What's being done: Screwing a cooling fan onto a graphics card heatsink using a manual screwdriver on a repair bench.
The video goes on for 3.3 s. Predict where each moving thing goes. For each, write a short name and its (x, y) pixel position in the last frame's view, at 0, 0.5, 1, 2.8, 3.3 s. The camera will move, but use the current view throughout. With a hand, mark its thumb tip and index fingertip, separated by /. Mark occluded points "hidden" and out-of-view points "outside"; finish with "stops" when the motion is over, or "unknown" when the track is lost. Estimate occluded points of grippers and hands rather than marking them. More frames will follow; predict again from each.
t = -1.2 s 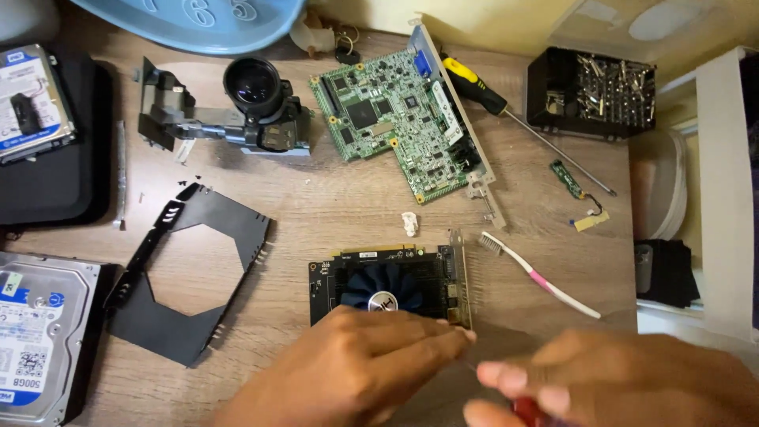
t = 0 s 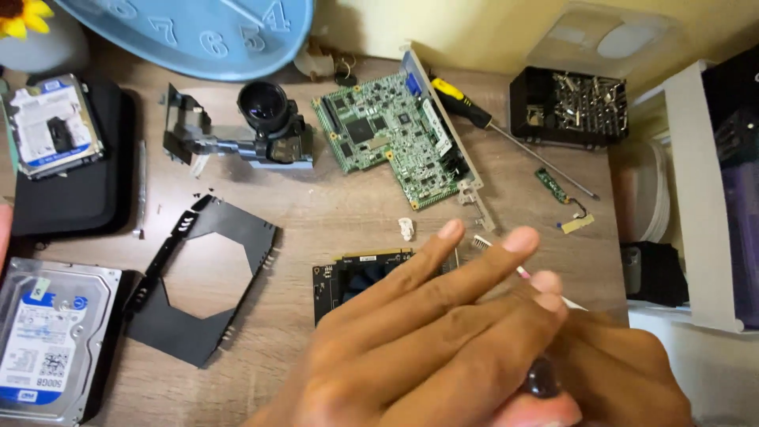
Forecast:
graphics card with blue fan: (377, 285) (377, 285) (377, 285) (354, 388) (251, 367)
long red-handled screwdriver: (540, 377) (440, 335) hidden (645, 275) (612, 287)
left hand: (546, 381)/(542, 303) (518, 397)/(516, 335) (478, 345)/(485, 278) (300, 417)/(305, 405) outside/(168, 402)
right hand: (524, 365)/(489, 341) (531, 263)/(552, 273) unknown

